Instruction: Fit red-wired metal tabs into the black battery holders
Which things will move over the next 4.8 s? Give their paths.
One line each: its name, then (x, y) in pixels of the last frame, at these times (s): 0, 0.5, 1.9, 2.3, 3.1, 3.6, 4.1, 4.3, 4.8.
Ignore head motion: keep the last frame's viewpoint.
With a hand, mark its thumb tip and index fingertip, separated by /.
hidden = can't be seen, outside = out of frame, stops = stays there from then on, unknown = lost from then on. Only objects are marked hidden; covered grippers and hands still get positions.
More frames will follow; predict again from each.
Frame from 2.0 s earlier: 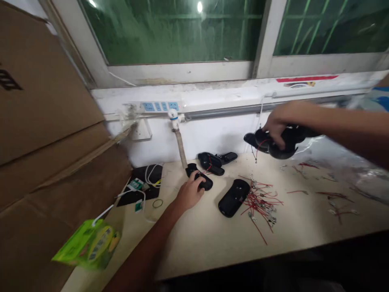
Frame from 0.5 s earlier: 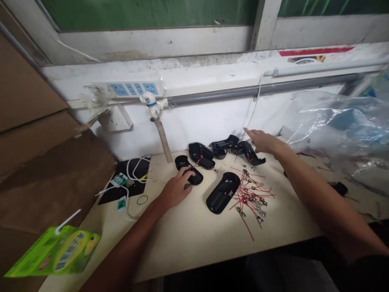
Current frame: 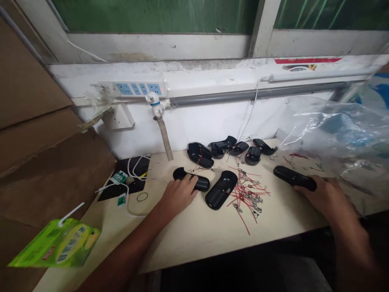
black battery holder: (191, 179) (181, 184) (195, 187) (208, 188) (214, 194) (214, 197) stops
black battery holder: (221, 190) (221, 190) (233, 164) (227, 165) stops
black battery holder: (294, 178) (258, 145) (266, 146) stops
red-wired metal tab: hidden hidden hidden hidden (232, 173) (220, 188) stops
left hand: (194, 189)/(196, 182) (183, 193)/(188, 193) (193, 204)/(200, 206) (205, 194)/(206, 190) (209, 198)/(211, 196) (214, 208)/(213, 203) (214, 208)/(212, 206) stops
right hand: (297, 181)/(304, 179) (261, 151)/(259, 146) (234, 157)/(235, 154) (241, 162)/(243, 164) (230, 177)/(235, 178) (221, 187)/(223, 187) (220, 190)/(223, 191) (220, 193)/(222, 195) (218, 190)/(224, 193)

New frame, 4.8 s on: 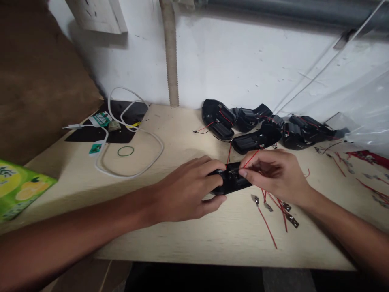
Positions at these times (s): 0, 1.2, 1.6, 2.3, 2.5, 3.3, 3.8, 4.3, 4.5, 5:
right hand: (239, 171)/(247, 177) (240, 175)/(244, 179) (239, 177)/(240, 181) (239, 175)/(243, 179) (239, 180)/(242, 184) (238, 177)/(244, 180) (238, 178)/(244, 182) stops

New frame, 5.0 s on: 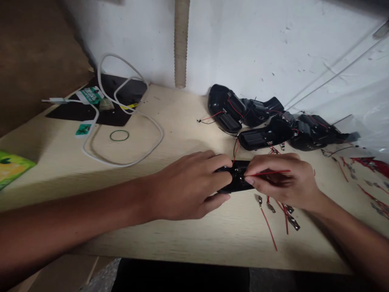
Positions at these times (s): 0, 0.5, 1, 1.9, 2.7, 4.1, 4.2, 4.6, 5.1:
black battery holder: (236, 176) (237, 177) (232, 177) (223, 198) (223, 198) (224, 199) (224, 196) (226, 192) (223, 188)
red-wired metal tab: (249, 174) (248, 175) (243, 174) (226, 190) (225, 193) (225, 195) (225, 192) (226, 184) (221, 177)
left hand: (228, 195)/(222, 187) (229, 194)/(223, 187) (212, 179)/(236, 162) (225, 160)/(235, 160) (214, 164)/(235, 163) (216, 164)/(235, 161) (212, 163)/(232, 160) (206, 161)/(230, 155) (203, 161)/(227, 151)
right hand: (247, 178)/(248, 181) (245, 178)/(247, 180) (245, 177)/(239, 177) (224, 192)/(222, 197) (225, 194)/(228, 204) (222, 196)/(220, 202) (223, 195)/(221, 200) (224, 185)/(223, 193) (218, 182)/(219, 188)

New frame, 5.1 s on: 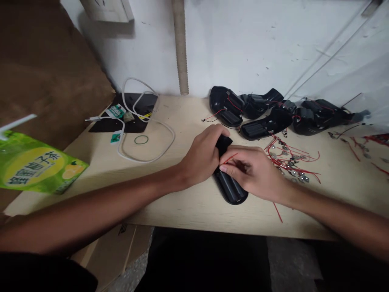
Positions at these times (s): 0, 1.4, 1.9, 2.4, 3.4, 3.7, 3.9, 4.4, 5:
black battery holder: (229, 172) (236, 163) (255, 221) hidden hidden hidden hidden hidden hidden
black battery holder: (266, 125) (266, 125) (266, 125) (266, 125) (255, 129) (239, 146) (220, 164) (222, 164) (223, 169)
left hand: (210, 152)/(229, 141) (221, 143)/(237, 128) (217, 130)/(214, 131) (222, 150)/(223, 152) (215, 147)/(217, 153) (217, 141)/(220, 142) (215, 143)/(224, 138) (207, 151)/(232, 132) (211, 150)/(227, 148)
right hand: (223, 167)/(224, 171) (222, 166)/(224, 158) (280, 236)/(233, 208) (256, 261)/(233, 266) (260, 137)/(245, 127) (254, 156)/(228, 154) (263, 144)/(244, 140) unknown

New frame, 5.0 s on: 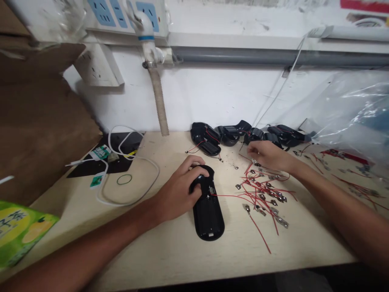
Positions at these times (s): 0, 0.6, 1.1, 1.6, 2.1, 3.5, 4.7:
black battery holder: (207, 203) (208, 206) (212, 215) (210, 214) (211, 214) (212, 216) (216, 221)
red-wired metal tab: (236, 166) (240, 165) (234, 171) (215, 203) (207, 213) (205, 208) (208, 216)
left hand: (195, 183)/(209, 180) (197, 185)/(210, 182) (196, 187)/(210, 182) (190, 192)/(211, 180) (191, 190)/(212, 178) (194, 191)/(214, 182) (207, 188)/(212, 193)
right hand: (253, 154)/(252, 158) (252, 159)/(253, 164) (236, 169)/(240, 168) (230, 199)/(225, 205) (218, 208)/(212, 214) (214, 207)/(209, 211) (217, 208)/(217, 227)

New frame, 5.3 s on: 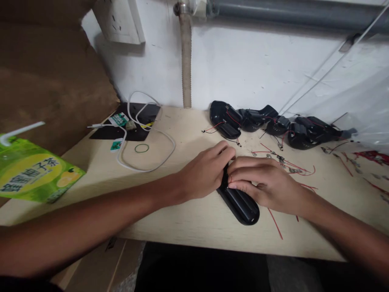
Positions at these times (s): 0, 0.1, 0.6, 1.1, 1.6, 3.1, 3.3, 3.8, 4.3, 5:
black battery holder: (237, 195) (236, 196) (232, 196) (226, 178) (236, 188) (240, 179) (232, 209) (252, 250) hidden hidden
black battery holder: (225, 116) (225, 116) (225, 116) (225, 116) (225, 116) (225, 116) (225, 116) (225, 116) (225, 116) (215, 169)
red-wired metal tab: (230, 182) (229, 184) (222, 183) (216, 174) (217, 180) (221, 179) (234, 219) hidden hidden hidden
left hand: (223, 166)/(228, 169) (222, 168)/(229, 170) (217, 167)/(229, 167) (204, 157)/(225, 149) (213, 159)/(236, 152) (222, 158)/(241, 150) (217, 147)/(230, 138) (221, 153)/(226, 157) (218, 158)/(224, 164) (203, 143)/(210, 139)
right hand: (229, 185)/(231, 192) (229, 184)/(230, 193) (225, 185)/(224, 192) (229, 180)/(242, 184) (220, 185)/(225, 180) (224, 180)/(224, 167) (243, 222)/(234, 202) (263, 262)/(233, 259) (242, 150)/(236, 147) (245, 159)/(233, 154)

